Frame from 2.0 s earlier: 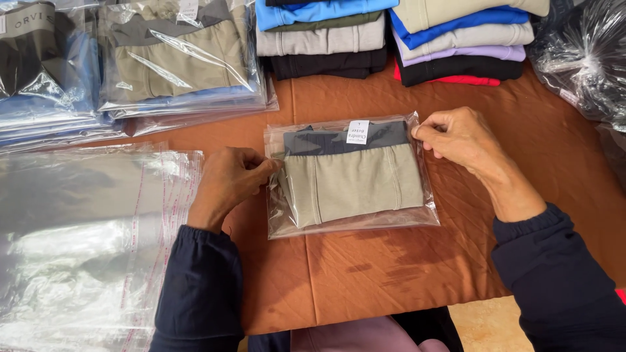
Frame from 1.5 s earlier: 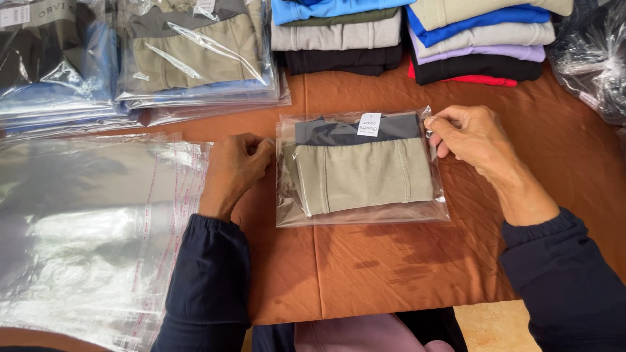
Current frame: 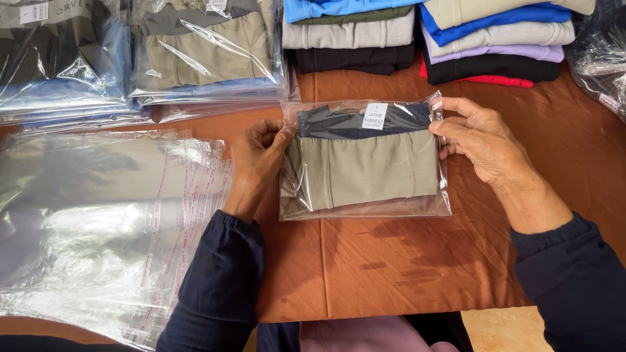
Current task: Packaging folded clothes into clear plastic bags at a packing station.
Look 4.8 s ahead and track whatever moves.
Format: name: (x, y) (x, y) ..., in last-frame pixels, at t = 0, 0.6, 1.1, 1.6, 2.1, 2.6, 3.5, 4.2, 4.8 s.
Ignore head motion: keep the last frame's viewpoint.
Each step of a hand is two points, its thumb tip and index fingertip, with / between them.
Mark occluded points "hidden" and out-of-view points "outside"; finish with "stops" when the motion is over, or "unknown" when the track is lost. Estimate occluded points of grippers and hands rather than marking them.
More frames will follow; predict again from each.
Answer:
left hand: (291, 128)/(292, 132) (299, 141)/(277, 123) (297, 157)/(282, 117) (383, 193)/(357, 135) (382, 195)/(357, 137) (386, 161)/(355, 110) (382, 165)/(350, 122) (379, 166)/(351, 117) (367, 156)/(334, 105)
right hand: (431, 126)/(426, 106) (436, 127)/(439, 106) (430, 140)/(437, 104) (372, 182)/(372, 132) (373, 181)/(372, 134) (372, 157)/(369, 113) (365, 165)/(362, 117) (363, 161)/(362, 120) (368, 160)/(373, 113)

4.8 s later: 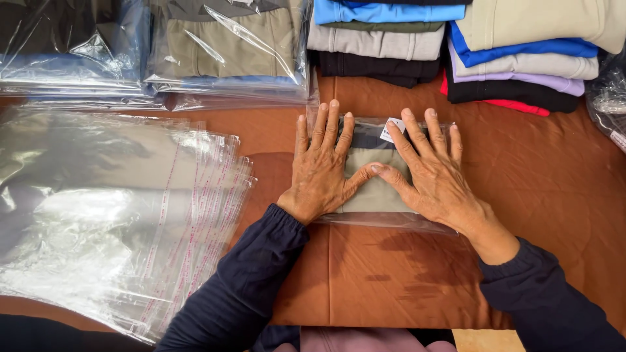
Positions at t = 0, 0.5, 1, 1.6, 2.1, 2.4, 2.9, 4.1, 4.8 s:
bagged khaki boxers with grey waistband: (377, 172) (372, 167) (372, 167) (382, 166) (378, 172) (380, 172) (373, 176) outside outside
left hand: (379, 168)/(350, 112) (377, 168)/(351, 117) (378, 168)/(350, 115) (318, 154)/(299, 134) (306, 177)/(297, 171) (306, 171)/(306, 170) (299, 180)/(298, 150) outside (185, 134)/(166, 115)
right hand: (380, 173)/(390, 125) (375, 170)/(385, 126) (374, 170)/(385, 125) (460, 151)/(462, 140) (440, 179)/(444, 172) (444, 173)/(446, 167) (439, 172)/(434, 158) outside (333, 176)/(325, 167)

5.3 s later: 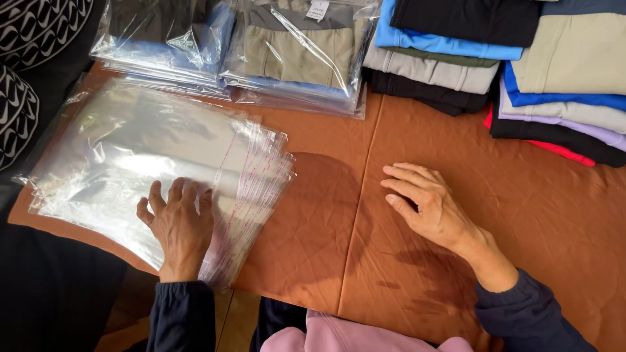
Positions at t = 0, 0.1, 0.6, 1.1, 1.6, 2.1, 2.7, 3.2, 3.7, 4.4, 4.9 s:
clear plastic bag: hidden hidden hidden hidden (162, 176) (241, 189) (392, 192) (391, 201) (398, 201) (411, 209) (426, 203)
left hand: (206, 192)/(195, 188) (206, 195)/(197, 192) (203, 195)/(191, 187) (205, 193)/(196, 190) (174, 180)/(175, 180) (321, 208)/(321, 201) (450, 203)/(435, 193) (442, 212)/(433, 210) (451, 197)/(443, 201) (463, 213)/(454, 210) (329, 147)/(317, 125)
right hand: (388, 197)/(384, 186) (397, 196)/(394, 185) (408, 199)/(405, 189) (408, 197)/(404, 188) (407, 196)/(404, 188) (420, 184)/(407, 179) (496, 154)/(491, 149) (497, 159)/(493, 153) (532, 141)/(512, 137) (519, 151)/(512, 141) (528, 153)/(530, 140)

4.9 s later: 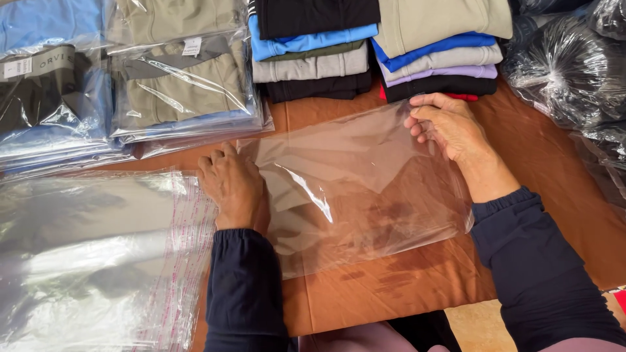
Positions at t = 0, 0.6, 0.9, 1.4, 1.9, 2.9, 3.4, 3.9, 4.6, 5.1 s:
clear plastic bag: (352, 186) (337, 112) (343, 149) (341, 192) (338, 202) (337, 198) (330, 202) stops
left hand: (248, 169)/(227, 152) (224, 118)/(218, 117) (206, 200)/(194, 189) (219, 256)/(244, 225) (380, 197)/(368, 167) (387, 198)/(376, 177) (388, 187)/(377, 166) (386, 180)/(374, 164) (363, 158)/(365, 158) (367, 160)/(365, 158)
right hand: (412, 111)/(410, 101) (465, 78)/(463, 67) (504, 155)/(502, 153) (465, 201)/(437, 210) (416, 136)/(417, 146) (396, 132)/(400, 139) outside outside outside outside

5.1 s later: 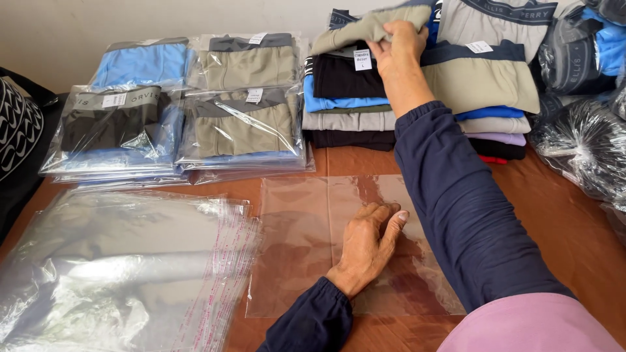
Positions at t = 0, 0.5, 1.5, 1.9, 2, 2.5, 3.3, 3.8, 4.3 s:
folded khaki boxers with navy waistband: (370, 27) (350, 71) (424, 216) stops
left hand: (403, 214)/(400, 212) (346, 192)/(383, 194) (380, 214)/(355, 197) (394, 232)/(366, 197) (395, 235)/(365, 198) (389, 238)/(366, 199) (396, 246)/(379, 213) (364, 259)/(388, 224) (379, 251)/(387, 230)
right hand: (387, 29)/(413, 18) (401, 62)/(403, 46) (439, 170)/(442, 157) (445, 185)/(438, 155) (440, 192)/(433, 159) (448, 187)/(441, 169) (442, 180)/(442, 166) (455, 188)/(446, 173) (449, 187)/(447, 179)

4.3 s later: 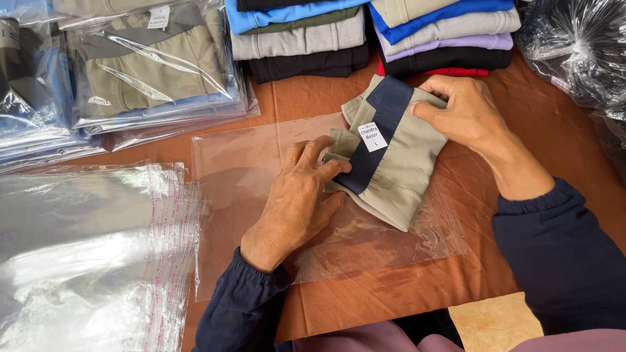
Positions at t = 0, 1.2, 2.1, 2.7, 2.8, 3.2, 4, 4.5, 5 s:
clear plastic bag: (323, 200) (323, 200) (323, 200) (316, 207) (312, 209) (310, 210) (311, 208) stops
folded khaki boxers with navy waistband: (387, 152) (376, 166) (423, 112) (448, 100) (447, 105) (444, 109) (479, 165) (445, 210) (431, 212)
left hand: (339, 196)/(347, 171) (358, 173)/(347, 157) (359, 199)/(338, 179) (349, 244)/(330, 241) (344, 237)/(324, 240) (421, 247)/(380, 248) (378, 240)/(377, 239) (387, 234)/(384, 243) (389, 224)/(385, 231)
right hand: (417, 111)/(415, 100) (386, 204)/(377, 133) (435, 115)/(465, 106) (456, 99)/(496, 103) (453, 104)/(501, 109) (452, 112)/(476, 99) (495, 186)/(509, 162) (458, 223)/(466, 196) (438, 225)/(444, 198)

